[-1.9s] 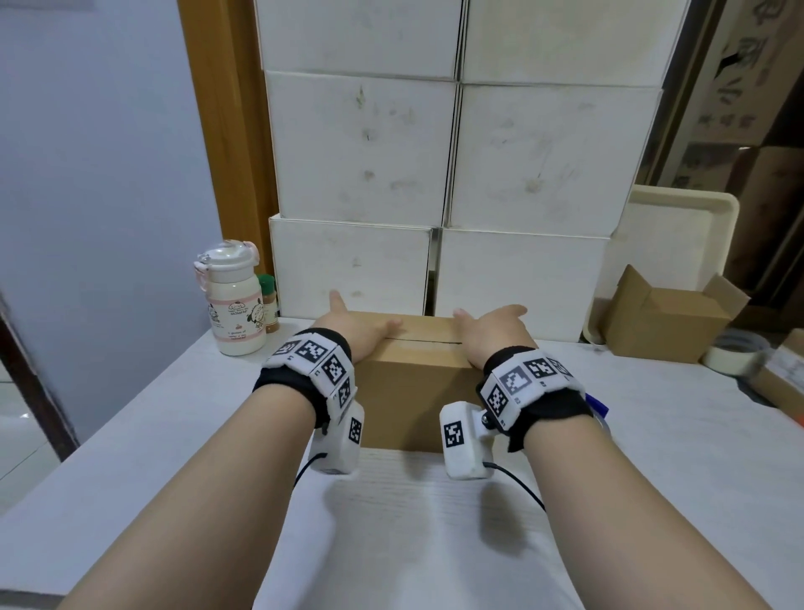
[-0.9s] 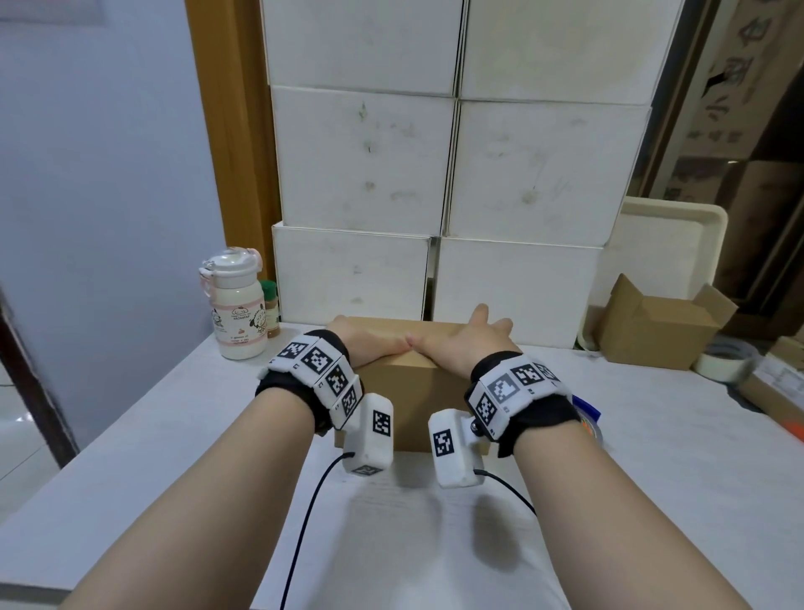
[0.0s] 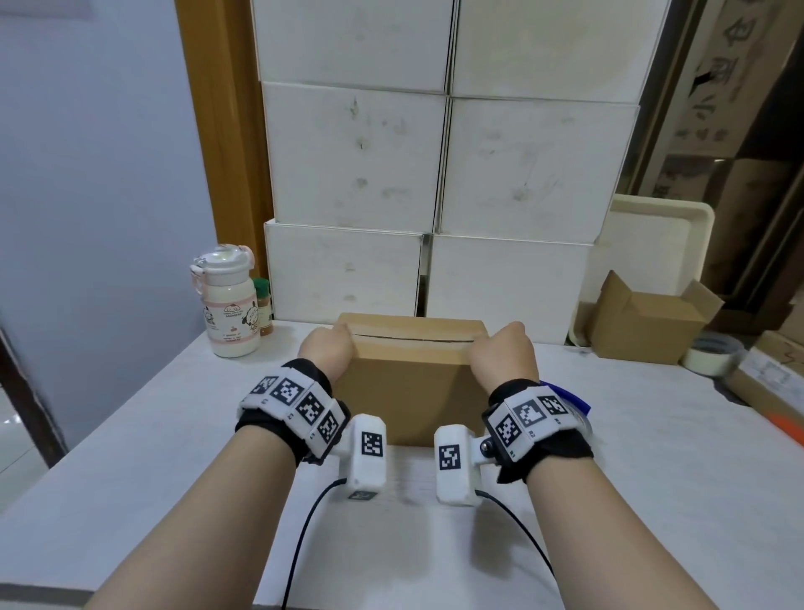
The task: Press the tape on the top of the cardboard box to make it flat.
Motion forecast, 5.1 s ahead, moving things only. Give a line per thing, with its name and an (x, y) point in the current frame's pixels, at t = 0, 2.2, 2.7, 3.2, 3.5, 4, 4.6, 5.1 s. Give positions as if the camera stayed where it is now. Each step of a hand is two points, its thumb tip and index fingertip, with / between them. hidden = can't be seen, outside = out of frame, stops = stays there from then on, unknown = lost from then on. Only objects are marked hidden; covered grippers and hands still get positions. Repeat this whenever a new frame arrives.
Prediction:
right hand: (489, 337)/(494, 337) (466, 333)/(478, 351) (496, 347)/(490, 354) (501, 371)/(489, 381) (456, 324)/(486, 345) (484, 333)/(483, 347) (486, 343)/(478, 360) (523, 346)/(505, 346)

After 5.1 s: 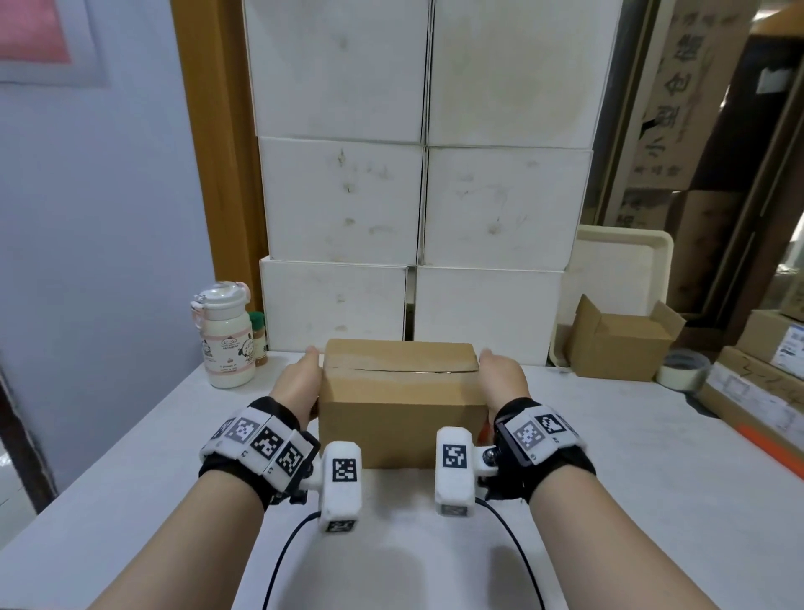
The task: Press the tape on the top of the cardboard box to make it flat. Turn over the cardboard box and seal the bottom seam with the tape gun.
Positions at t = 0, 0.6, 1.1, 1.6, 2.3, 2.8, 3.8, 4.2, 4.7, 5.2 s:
brown cardboard box: (402, 402) (384, 375) (381, 342) (374, 393) (342, 422) (347, 425) (386, 420) (396, 423) stops
blue and orange tape gun: (541, 418) (541, 418) (541, 418) (541, 418) (541, 418) (487, 431) (476, 316) (407, 326) (400, 329) (400, 333)
left hand: (311, 345)/(328, 373) (329, 297)/(315, 318) (287, 283)/(290, 304) (318, 335)/(302, 344) (297, 361)/(283, 359) (298, 361)/(290, 361) (329, 357)/(334, 369) (327, 328)/(338, 324) (357, 341)/(353, 331) (339, 327)/(342, 325)
right hand: (498, 367)/(482, 367) (481, 314)/(457, 338) (462, 342)/(463, 309) (420, 375)/(439, 335) (490, 387)/(479, 362) (517, 430)/(523, 438) (501, 319)/(489, 308) (439, 303)/(417, 285) (433, 311)/(416, 299) (432, 314)/(414, 298)

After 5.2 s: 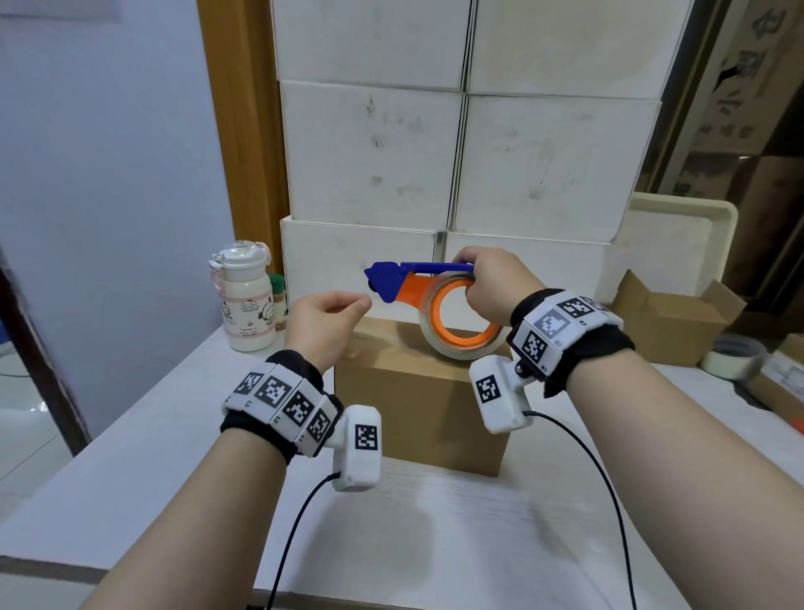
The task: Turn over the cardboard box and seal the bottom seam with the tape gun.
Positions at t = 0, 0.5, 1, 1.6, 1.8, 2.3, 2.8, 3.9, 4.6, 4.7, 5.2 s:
left hand: (365, 294)/(368, 292) (370, 307)/(376, 301) (361, 291)/(380, 317) (372, 300)/(384, 295) (372, 301)/(385, 296) (380, 299)/(388, 300) (386, 308)/(392, 312) (380, 296)/(393, 301) (380, 292)/(387, 289) (369, 301)/(377, 287) (384, 301)/(384, 284)

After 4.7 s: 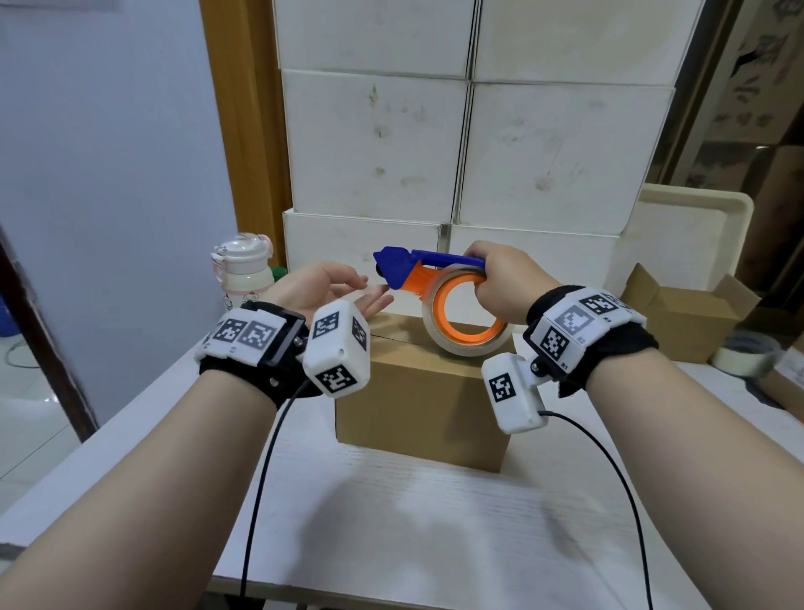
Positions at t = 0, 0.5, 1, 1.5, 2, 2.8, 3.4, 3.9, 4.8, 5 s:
blue and orange tape gun: (446, 293) (447, 291) (447, 292) (448, 289) (448, 291) (446, 293) (432, 299) (428, 296) (421, 303) (422, 302)
left hand: (370, 293)/(378, 280) (385, 294)/(385, 276) (382, 285)/(384, 281) (380, 270)/(383, 266) (383, 276)/(387, 262) (360, 284)/(378, 267) (362, 292)/(364, 283) (358, 307)/(371, 286) (336, 315)/(344, 299) (328, 305)/(331, 306)
right hand: (477, 280)/(458, 261) (478, 282)/(461, 263) (476, 282)/(456, 261) (479, 283)/(461, 262) (479, 282)/(461, 261) (474, 281)/(458, 263) (466, 279)/(443, 259) (463, 268)/(438, 256) (454, 271)/(429, 264) (456, 270)/(430, 262)

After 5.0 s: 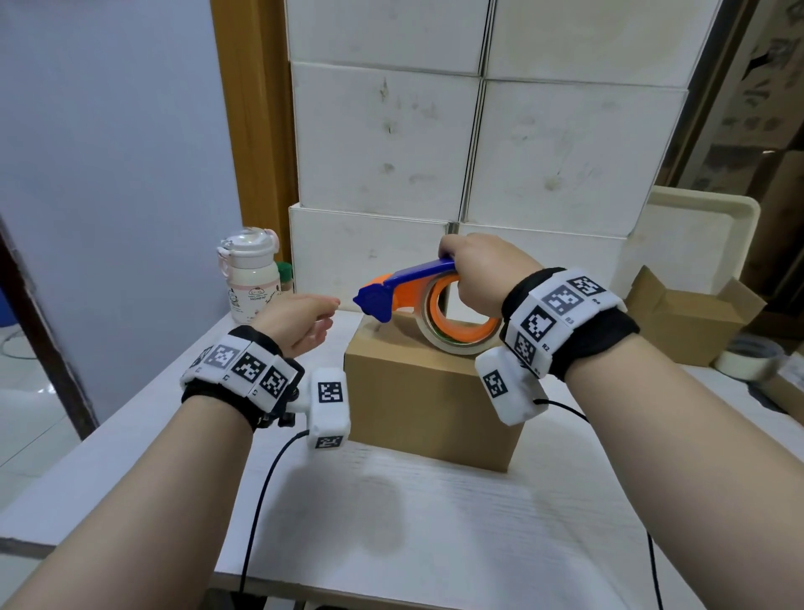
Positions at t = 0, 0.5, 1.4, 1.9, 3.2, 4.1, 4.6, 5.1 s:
blue and orange tape gun: (432, 301) (440, 298) (437, 300) (435, 300) (422, 302) (420, 306) (414, 308) (412, 308)
left hand: (337, 302)/(339, 303) (367, 300)/(384, 328) (376, 301)/(375, 314) (375, 303)/(375, 315) (343, 317)/(343, 311) (343, 332)/(348, 325) (347, 341)/(340, 341) (353, 332)/(354, 344)
right hand: (469, 269)/(441, 260) (476, 271)/(453, 259) (475, 271)/(451, 258) (473, 271)/(449, 259) (459, 275)/(435, 264) (457, 269)/(436, 267) (448, 270)/(428, 267) (445, 272)/(426, 267)

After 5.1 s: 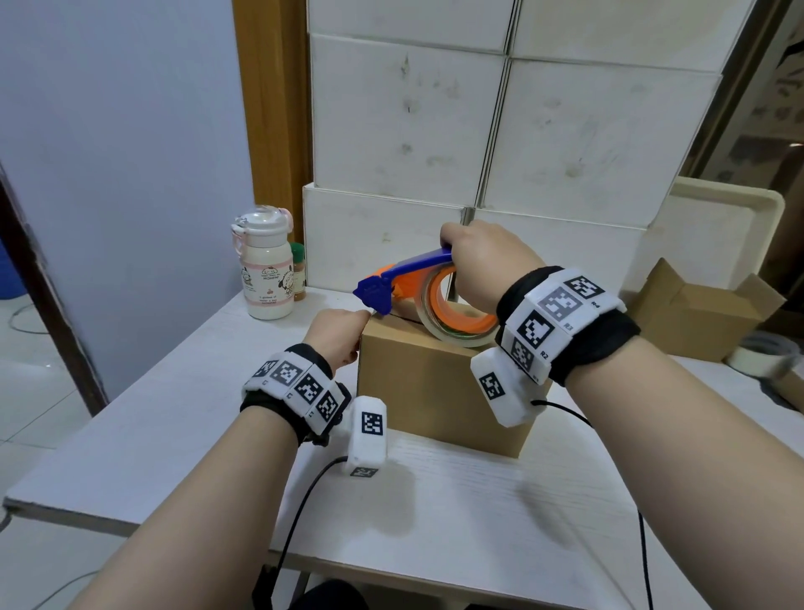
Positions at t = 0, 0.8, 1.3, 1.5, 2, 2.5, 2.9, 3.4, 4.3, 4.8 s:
brown cardboard box: (443, 382) (443, 382) (443, 382) (443, 382) (453, 382) (467, 386) (463, 385) (434, 376) stops
blue and orange tape gun: (430, 292) (429, 293) (427, 292) (429, 293) (452, 294) (472, 297) (469, 296) (431, 288) (511, 285) (549, 301)
left hand: (367, 314)/(370, 326) (370, 311)/(380, 314) (380, 309)/(388, 318) (371, 322)/(377, 320) (384, 302)/(391, 300) (400, 302)/(408, 296) (401, 300)/(420, 302) (367, 305)/(380, 303) (372, 291)/(323, 310) (372, 293)/(333, 310)
right hand: (465, 256)/(446, 251) (464, 257)/(445, 250) (458, 257)/(443, 248) (462, 254)/(447, 249) (493, 263)/(469, 254) (515, 266)/(491, 253) (506, 271)/(483, 253) (463, 265)/(439, 245) (545, 258)/(504, 238) (590, 282)/(552, 253)

